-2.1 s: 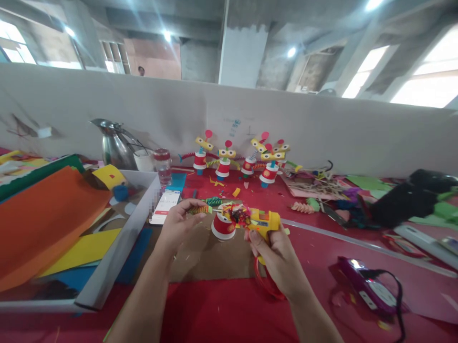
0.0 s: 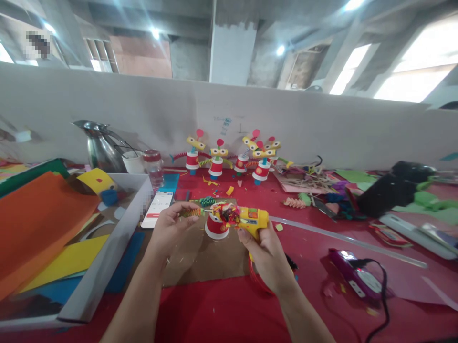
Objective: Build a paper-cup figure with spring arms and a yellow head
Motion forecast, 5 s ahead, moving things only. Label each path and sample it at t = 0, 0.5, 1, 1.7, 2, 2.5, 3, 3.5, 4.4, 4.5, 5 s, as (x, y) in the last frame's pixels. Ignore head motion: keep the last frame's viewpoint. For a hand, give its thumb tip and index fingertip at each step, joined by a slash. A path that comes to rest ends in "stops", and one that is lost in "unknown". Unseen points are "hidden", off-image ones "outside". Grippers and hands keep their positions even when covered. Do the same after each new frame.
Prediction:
yellow hot glue gun: (248, 218) (282, 209) (289, 218) (297, 228) stops
yellow spring arm with green hand: (192, 212) (181, 204) (182, 205) (194, 213) (195, 213) (198, 215) (198, 214) (196, 215) (197, 214) (196, 215) (201, 215)
left hand: (199, 216)/(197, 208) (184, 207)/(179, 199) (187, 208)/(183, 202) (200, 215)/(203, 210) (201, 216)/(205, 210) (204, 217)/(208, 211) (205, 214)/(207, 206) (122, 194)/(154, 188) (194, 222)/(200, 206) (194, 220)/(200, 206) (204, 216)/(209, 213)
right hand: (240, 225)/(239, 218) (270, 215)/(272, 212) unknown

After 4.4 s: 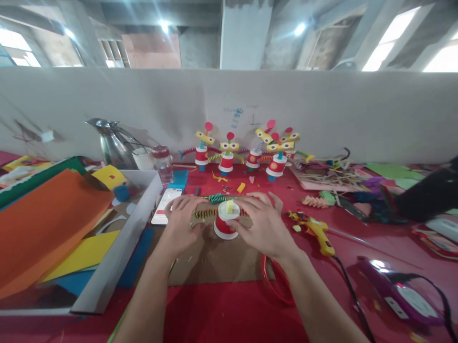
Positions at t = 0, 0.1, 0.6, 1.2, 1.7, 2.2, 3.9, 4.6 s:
left hand: (202, 221)/(209, 204) (202, 219)/(208, 205) (213, 216)/(218, 212) (142, 195)/(164, 183) (210, 217)/(211, 201) (213, 215)/(217, 213) (185, 200)/(185, 190) (213, 216)/(219, 210)
right hand: (229, 220)/(232, 204) (229, 220)/(232, 205) (229, 219)/(231, 207) (230, 219)/(232, 207) (229, 221)/(232, 207) (229, 220)/(232, 207) (263, 206)/(262, 200) (247, 215)/(240, 212)

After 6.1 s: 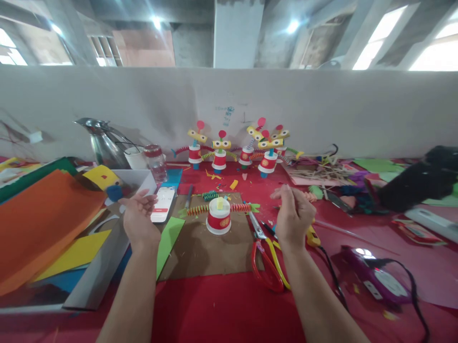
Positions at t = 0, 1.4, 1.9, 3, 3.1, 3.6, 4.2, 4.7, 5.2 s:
yellow spring arm with green hand: (198, 210) (194, 209) (187, 198) (198, 199) stops
red and white paper cup body: (219, 216) (218, 217) (208, 202) (217, 206) stops
left hand: (122, 196)/(149, 191) (230, 234)/(208, 213) (223, 211)/(208, 200) (222, 228)/(202, 206) (210, 237)/(203, 216) (157, 267)/(159, 256) (146, 273)/(149, 249) (158, 275)/(168, 256) (156, 275)/(169, 256)
right hand: (288, 186)/(274, 197) (302, 191)/(295, 201) (298, 190)/(293, 201) (290, 192)/(290, 200) (291, 193)/(291, 201) (276, 210)/(267, 224) (189, 291)/(206, 299) (186, 292)/(201, 301) (187, 287)/(201, 297)

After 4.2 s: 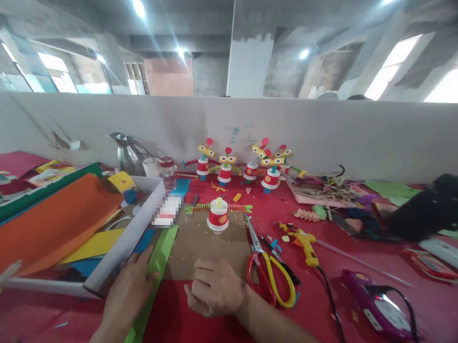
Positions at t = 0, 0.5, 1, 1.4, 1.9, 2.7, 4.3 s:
left hand: (149, 271)/(154, 249) (160, 274)/(170, 258) (158, 273)/(170, 258) (97, 254)/(102, 253) (107, 214)/(108, 212) (119, 189)/(116, 187) (112, 174)/(112, 173)
right hand: (185, 287)/(199, 298) (182, 288)/(195, 299) (184, 284)/(195, 297) (183, 284)/(196, 297) (183, 281)/(193, 296) (185, 276)/(194, 290) (190, 270)/(197, 285)

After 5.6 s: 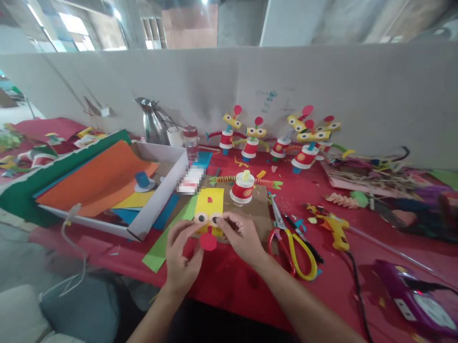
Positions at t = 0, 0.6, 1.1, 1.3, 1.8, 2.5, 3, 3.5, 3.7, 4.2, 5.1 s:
yellow paper head with eyes: (209, 212) (206, 212) (201, 213) (201, 213) (203, 207) (214, 212) (221, 215) (203, 208) (206, 207) (211, 210) (215, 210)
left hand: (197, 239)/(201, 224) (196, 230)/(204, 226) (184, 226)/(186, 211) (187, 212)/(185, 200) (195, 220)/(195, 218) (207, 230)/(209, 236) (204, 230)/(208, 229) (198, 218)/(200, 219) (201, 219)/(203, 221) (206, 221)/(210, 230) (209, 225)/(212, 231)
right hand: (217, 220)/(214, 226) (210, 230)/(205, 227) (211, 229)/(206, 226) (211, 229)/(205, 225) (227, 222)/(221, 215) (219, 223)/(220, 226) (226, 222)/(221, 227) (221, 227)/(216, 231) (220, 222)/(214, 219) (217, 227)/(210, 223) (223, 222)/(217, 220)

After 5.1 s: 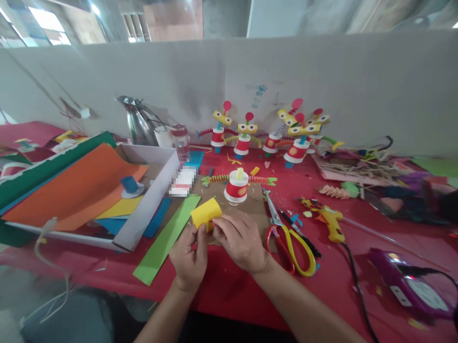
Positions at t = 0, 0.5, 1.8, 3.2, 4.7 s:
yellow paper head with eyes: (206, 213) (205, 216) (216, 224) (222, 228) (210, 235)
left hand: (202, 229)/(206, 235) (200, 232)/(203, 238) (214, 222)/(212, 225) (226, 216)/(226, 215) (223, 214)/(218, 221)
right hand: (216, 224)/(210, 223) (222, 218)/(218, 216) (223, 212)/(219, 211) (230, 209)/(225, 213) (244, 209)/(232, 204)

